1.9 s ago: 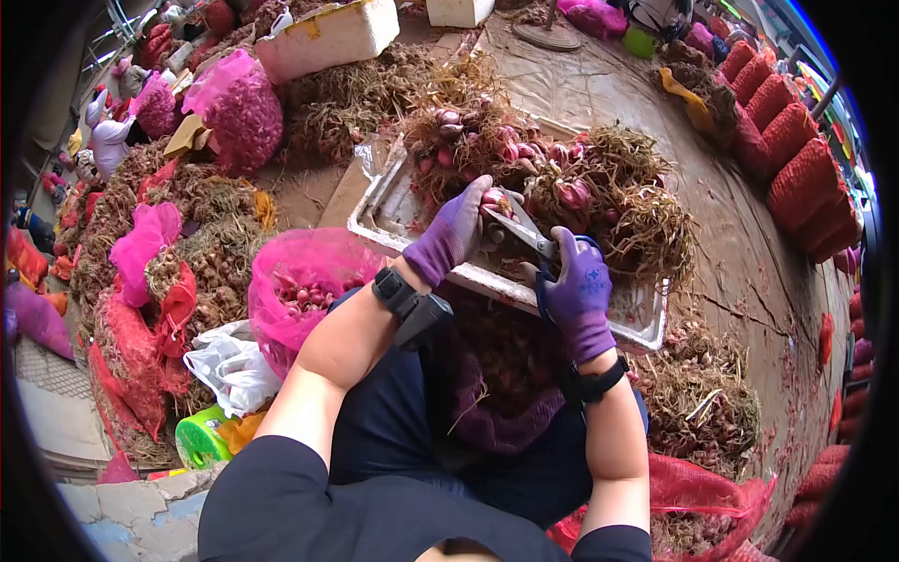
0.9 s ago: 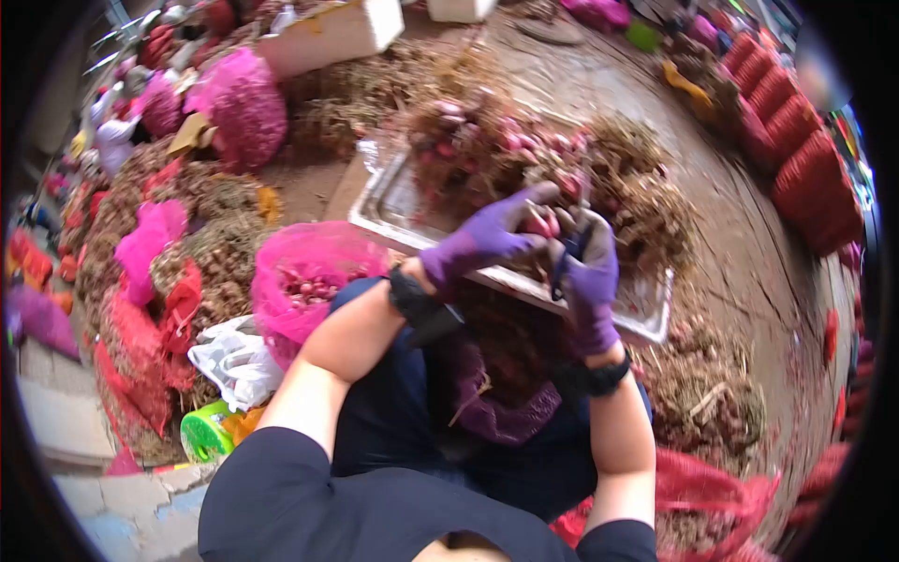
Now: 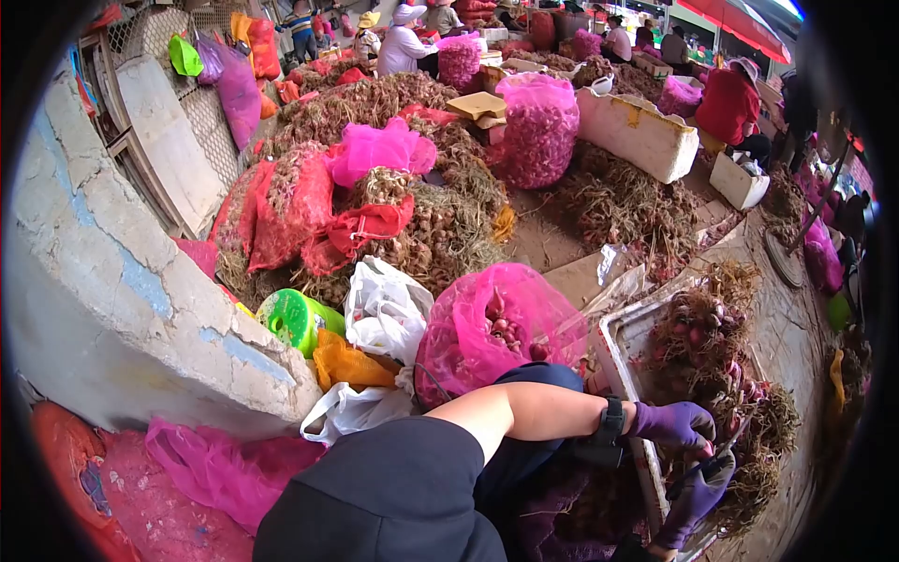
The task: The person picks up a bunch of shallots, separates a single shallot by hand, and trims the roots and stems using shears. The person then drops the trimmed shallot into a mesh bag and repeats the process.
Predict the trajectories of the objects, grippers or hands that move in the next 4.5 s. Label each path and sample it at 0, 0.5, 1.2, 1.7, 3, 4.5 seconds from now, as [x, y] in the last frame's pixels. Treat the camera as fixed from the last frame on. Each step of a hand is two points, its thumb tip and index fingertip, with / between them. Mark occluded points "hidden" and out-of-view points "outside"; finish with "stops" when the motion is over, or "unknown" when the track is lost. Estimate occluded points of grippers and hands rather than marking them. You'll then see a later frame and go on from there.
blue-handled shears: [718, 455] [726, 475] [734, 461] [733, 467] [729, 470] [710, 460]
small shallot cluster: [702, 448] [714, 454] [695, 461] [695, 448] [697, 456] [696, 414]
left hand: [706, 452]/[709, 446] [704, 461]/[722, 447] [707, 451]/[690, 467] [705, 443]/[699, 459] [702, 460]/[697, 468] [705, 410]/[699, 423]
right hand: [700, 464]/[723, 449] [718, 463]/[730, 453] [712, 459]/[733, 449] [722, 457]/[736, 448] [714, 464]/[732, 454] [695, 449]/[702, 456]

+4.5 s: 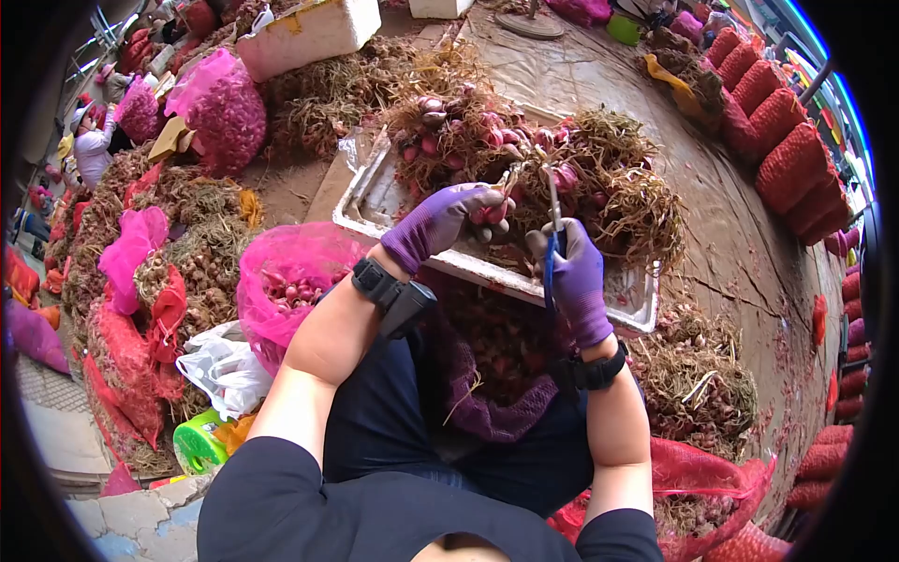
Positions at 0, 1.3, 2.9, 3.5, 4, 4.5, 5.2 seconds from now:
blue-handled shears: [556, 233] [555, 230] [579, 228] [573, 228] [571, 224] [655, 224] [642, 218]
open pink mesh bag of shallots: [298, 287] [298, 287] [300, 292] [293, 287] [297, 291] [287, 297] [317, 298]
left hand: [497, 199]/[509, 212] [499, 209]/[507, 197] [259, 280]/[265, 283] [349, 270]/[332, 247] [277, 242]/[283, 242] [260, 246]/[250, 230] [576, 223]/[588, 204]
right hand: [524, 240]/[545, 236] [519, 247]/[550, 234] [558, 220]/[556, 223] [553, 229]/[556, 223] [555, 219]/[555, 221] [637, 216]/[634, 207] [634, 209]/[633, 200]

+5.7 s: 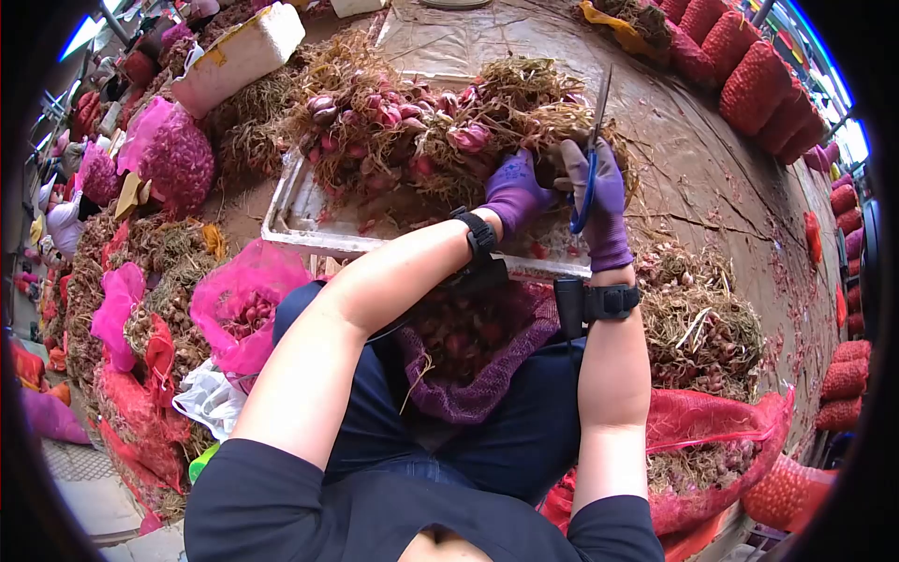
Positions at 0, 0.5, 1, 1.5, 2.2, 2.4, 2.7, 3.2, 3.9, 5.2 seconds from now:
blue-handled shears: [593, 148] [562, 148] [570, 150] [550, 157] [406, 172] [351, 173] [334, 156] [318, 155] [439, 164] [530, 165]
shallot cluster with roots: [323, 107] [323, 107] [323, 107] [325, 95] [329, 77] [322, 74] [310, 81] [297, 95] [358, 145] [428, 154]
left hand: [561, 187]/[529, 156] [561, 193]/[544, 171] [544, 206]/[530, 185] [333, 111]/[336, 89] [333, 64]/[336, 77] [325, 62]/[327, 76] [310, 74]/[317, 84] [287, 86]/[304, 91] [370, 170]/[383, 135] [393, 142]/[428, 137]
right hand: [565, 142]/[568, 131] [542, 150]/[550, 129] [543, 154]/[549, 135] [521, 161]/[531, 142] [409, 155]/[373, 184] [355, 148]/[327, 192] [338, 131]/[306, 171] [328, 130]/[295, 175] [416, 146]/[423, 141] [502, 157]/[519, 139]

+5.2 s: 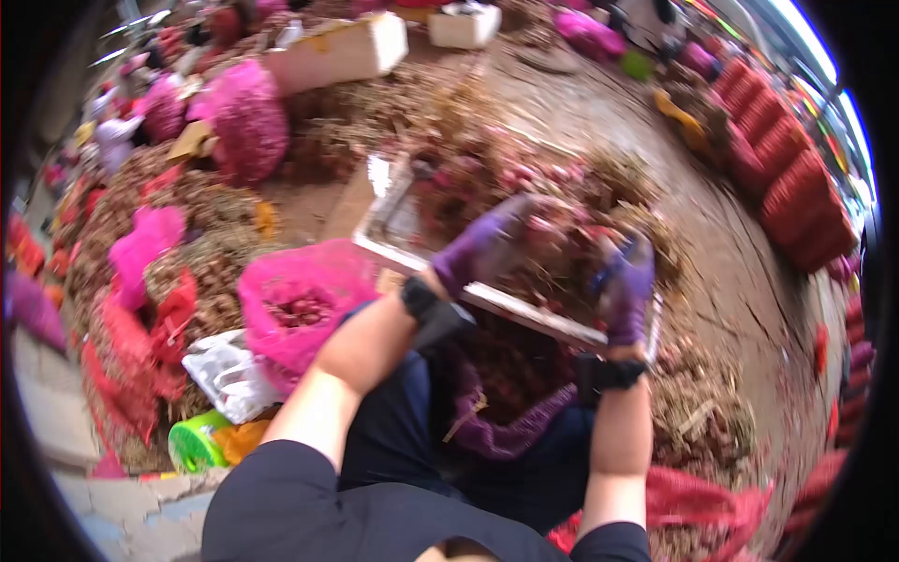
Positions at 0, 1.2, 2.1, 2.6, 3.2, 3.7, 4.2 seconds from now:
blue-handled shears: [621, 253] [609, 242] [612, 244] [605, 244] [595, 244] [607, 239] [599, 243]
shallot cluster with roots: [559, 225] [567, 241] [558, 259] [562, 273] [558, 235] [564, 255] [564, 255]
left hand: [532, 203]/[559, 208] [556, 269]/[577, 223] [552, 271]/[569, 240] [553, 281]/[573, 246] [552, 243]/[565, 225] [554, 249]/[565, 227] [556, 249]/[563, 232]
right hand: [602, 241]/[616, 229] [586, 246]/[604, 227] [586, 248]/[601, 229] [584, 248]/[599, 232] [573, 246]/[583, 233] [586, 249]/[603, 231] [576, 242]/[594, 230]

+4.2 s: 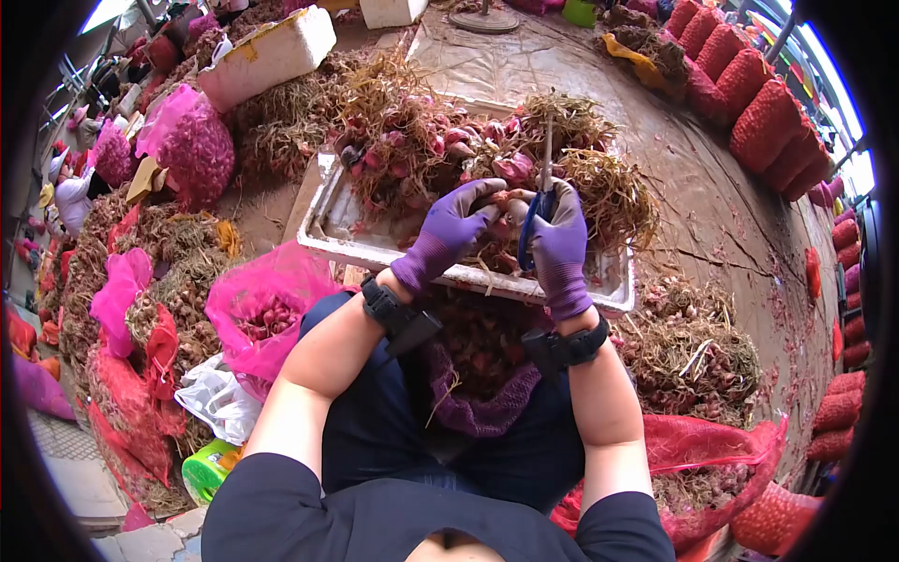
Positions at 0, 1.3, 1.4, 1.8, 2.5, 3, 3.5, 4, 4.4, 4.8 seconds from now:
blue-handled shears: [544, 194] [549, 191] [541, 191] [543, 195] [554, 200] [546, 190] [538, 191] [548, 194] [539, 194] [579, 193]
shallot cluster with roots: [507, 214] [507, 214] [506, 219] [510, 219] [499, 179] [501, 186] [498, 201] [502, 212] [494, 213] [492, 205]
left hand: [498, 209]/[504, 189] [496, 199]/[510, 191] [499, 202]/[512, 193] [518, 239]/[514, 192] [477, 201]/[493, 168] [482, 193]/[496, 177] [483, 194]/[498, 191] [495, 194]/[508, 186] [491, 197]/[506, 185] [481, 196]/[504, 177]
right hand: [516, 197]/[536, 181] [524, 205]/[536, 179] [520, 207]/[534, 181] [534, 206]/[543, 193] [537, 190]/[547, 170] [519, 200]/[538, 177] [512, 201]/[532, 170] [522, 206]/[535, 181] [507, 211]/[522, 182] [551, 189]/[555, 177]

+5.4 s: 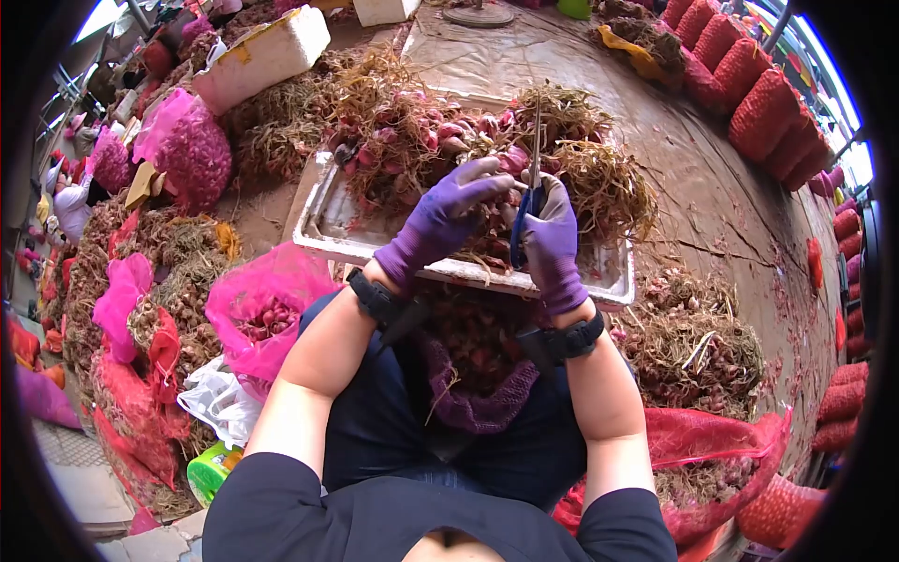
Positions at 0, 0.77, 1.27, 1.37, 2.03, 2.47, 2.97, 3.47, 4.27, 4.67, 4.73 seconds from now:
blue-handled shears: [534, 190] [531, 194] [500, 212] [497, 213] [498, 225] [536, 197] [559, 190] [533, 189] [566, 196] [482, 226] [487, 223]
shallot cluster with roots: [499, 200] [491, 189] [442, 164] [438, 163] [450, 192] [507, 208] [506, 199] [494, 200] [457, 157] [431, 160] [435, 162]
left hand: [493, 210]/[506, 172] [459, 166]/[478, 178] [431, 167]/[439, 128] [425, 166]/[432, 126] [438, 177]/[464, 163] [504, 232]/[494, 174] [505, 210]/[503, 167] [491, 186]/[503, 190] [430, 141]/[463, 149] [397, 132]/[430, 143] [403, 132]/[437, 143]
right hand: [504, 202]/[523, 176] [504, 197]/[526, 174] [476, 238]/[506, 210] [473, 243]/[499, 215] [474, 245]/[502, 224] [504, 207]/[514, 186] [531, 195]/[550, 173] [511, 213]/[530, 177] [538, 187]/[550, 166] [495, 214]/[491, 221] [502, 208]/[492, 219]

